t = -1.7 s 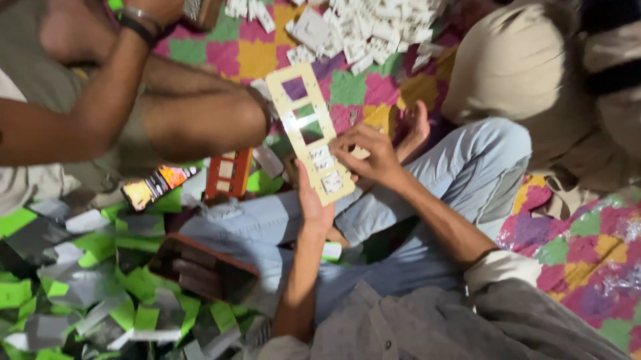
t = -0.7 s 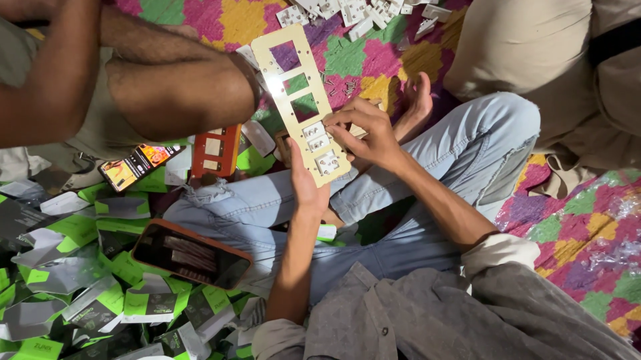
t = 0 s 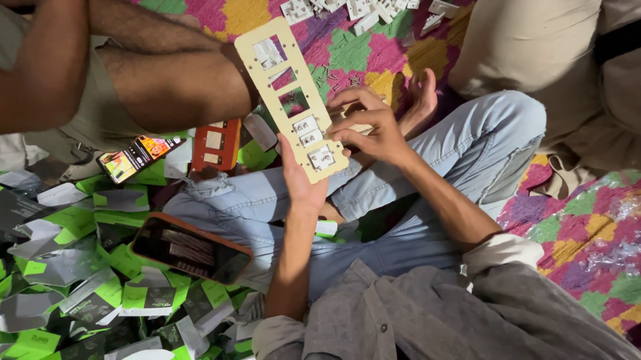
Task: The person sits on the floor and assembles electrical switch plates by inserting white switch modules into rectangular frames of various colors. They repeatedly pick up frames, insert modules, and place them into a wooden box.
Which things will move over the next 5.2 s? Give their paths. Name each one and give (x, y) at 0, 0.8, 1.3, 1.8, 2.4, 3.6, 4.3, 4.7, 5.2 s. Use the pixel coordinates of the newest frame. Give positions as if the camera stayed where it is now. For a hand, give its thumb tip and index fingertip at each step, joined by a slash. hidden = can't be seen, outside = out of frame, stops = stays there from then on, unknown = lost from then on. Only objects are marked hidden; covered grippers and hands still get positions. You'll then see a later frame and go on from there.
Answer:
blue and cream switch plate: (292, 100) (293, 98) (292, 98) (308, 92) (281, 114) (290, 111) (283, 114) (306, 94) (343, 118)
left hand: (277, 137)/(305, 116) (278, 138)/(305, 115) (280, 138)/(309, 117) (320, 137)/(300, 117) (308, 136)/(298, 129) (317, 135)/(305, 127) (307, 135)/(300, 127) (353, 144)/(293, 114) (373, 187)/(360, 123)
right hand: (332, 140)/(328, 125) (332, 142)/(331, 123) (331, 141)/(327, 120) (339, 137)/(328, 106) (351, 71)/(348, 60) (328, 128)/(325, 121) (320, 136)/(320, 126) (341, 124)/(334, 114) (371, 124)/(364, 119)

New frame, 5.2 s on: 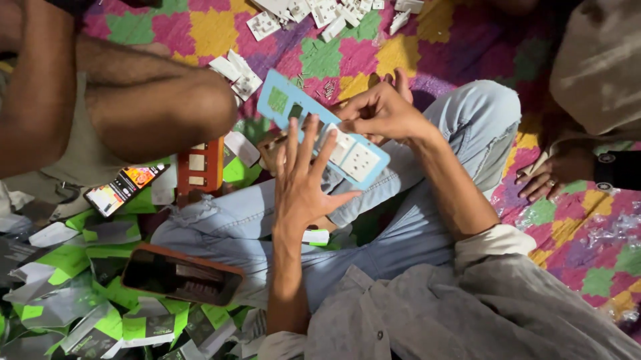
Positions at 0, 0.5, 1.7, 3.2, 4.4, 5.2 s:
blue and cream switch plate: (319, 128) (346, 188) (282, 151) (297, 152) (287, 151) (286, 151)
left hand: (357, 192)/(334, 132) (365, 220)/(347, 176) (255, 163)/(298, 135) (273, 160)/(310, 142) (257, 161)/(303, 141) (257, 162)/(303, 142)
right hand: (348, 130)/(341, 126) (359, 130)/(353, 130) (326, 118)/(330, 115) (312, 142)/(313, 133) (309, 160)/(305, 138) (310, 161)/(302, 135)

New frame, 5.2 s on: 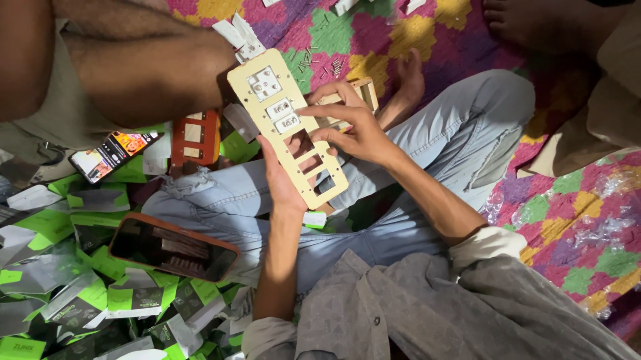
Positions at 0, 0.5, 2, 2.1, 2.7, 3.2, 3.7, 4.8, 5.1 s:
blue and cream switch plate: (288, 129) (288, 129) (326, 101) (326, 100) (366, 131) (364, 151) (363, 150) (346, 137) (353, 130)
white socket module: hidden hidden hidden hidden hidden hidden hidden (373, 105) (370, 121)
left hand: (257, 138)/(306, 121) (257, 139)/(302, 119) (272, 138)/(277, 125) (275, 137)/(281, 127) (318, 160)/(308, 127) (346, 157)/(322, 139) (342, 160)/(324, 139) (334, 146)/(322, 129) (333, 147)/(318, 132)
right hand: (313, 142)/(307, 113) (313, 142)/(306, 114) (349, 114)/(357, 72) (348, 115)/(356, 71) (343, 112)/(332, 103) (344, 85)/(336, 82) outside (369, 114)/(385, 102) (363, 135)/(383, 135)

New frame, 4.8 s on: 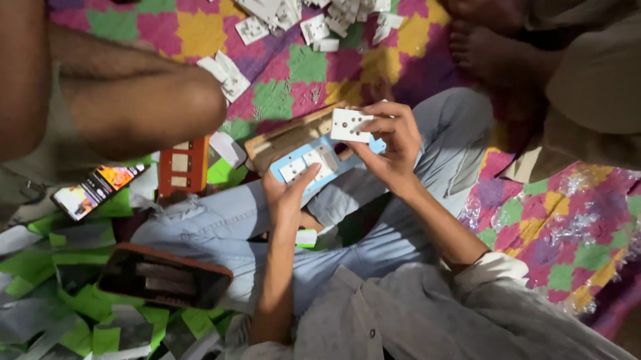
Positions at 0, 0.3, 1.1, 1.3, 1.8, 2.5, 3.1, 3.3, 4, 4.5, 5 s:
white socket module: (351, 126) (349, 142) (343, 153) (346, 152) (345, 153) (345, 153) (347, 154) (344, 150) (342, 153) stops
left hand: (317, 167)/(305, 152) (316, 168)/(301, 155) (320, 170)/(306, 160) (321, 170)/(307, 161) (321, 172)/(301, 166) (319, 172)/(302, 164) (320, 171)/(303, 160) (319, 170)/(300, 161) (318, 170)/(297, 163) (318, 172)/(295, 165) (316, 170)/(290, 162)
right hand: (348, 135)/(361, 123) (343, 154)/(362, 153) (344, 138)/(346, 130) (308, 96)/(304, 87) (307, 91)/(306, 91) (346, 112)/(344, 107) (349, 147)/(346, 141) (354, 150)/(349, 139) (345, 148)/(339, 140) (353, 146)/(343, 139) (339, 133)/(339, 121)

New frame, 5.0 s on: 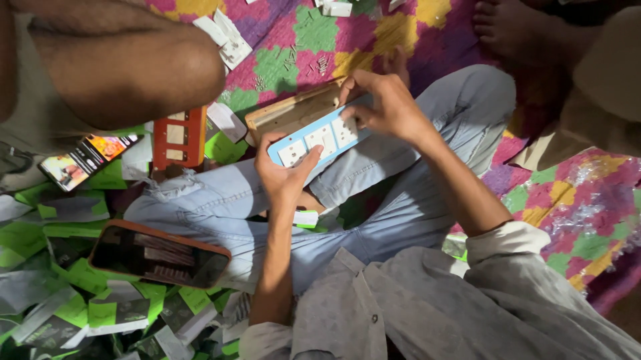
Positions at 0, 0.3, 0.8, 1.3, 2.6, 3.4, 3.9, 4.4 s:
blue and cream switch plate: (334, 136) (332, 132) (358, 149) (290, 117) (248, 118) (262, 116) (274, 117) (278, 118)
white socket module: (345, 130) (341, 129) (355, 154) hidden (251, 117) (265, 115) (278, 116) (282, 116)
left hand: (319, 147)/(292, 137) (309, 143)/(273, 124) (365, 176)/(350, 134) (302, 152)/(274, 119) (229, 138)/(253, 101) (242, 134)/(273, 108) (253, 136)/(290, 120) (256, 135)/(294, 119)
right hand: (346, 108)/(346, 95) (376, 85)/(381, 89) (385, 96)/(391, 112) (355, 36)/(354, 29) (329, 63)/(317, 51) (314, 64)/(316, 62) (305, 115)/(299, 103) (303, 116)/(298, 106)

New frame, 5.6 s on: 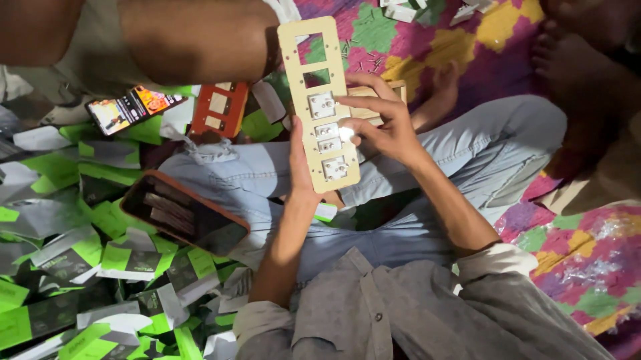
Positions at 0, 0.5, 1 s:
blue and cream switch plate: (319, 104) (332, 95) (338, 89)
white socket module: (322, 105) (333, 97) (338, 90)
left hand: (293, 119)/(336, 110) (308, 111)/(352, 104) (312, 104)/(354, 96)
right hand: (347, 127)/(345, 104) (355, 116)/(355, 95) (357, 110)/(357, 84)

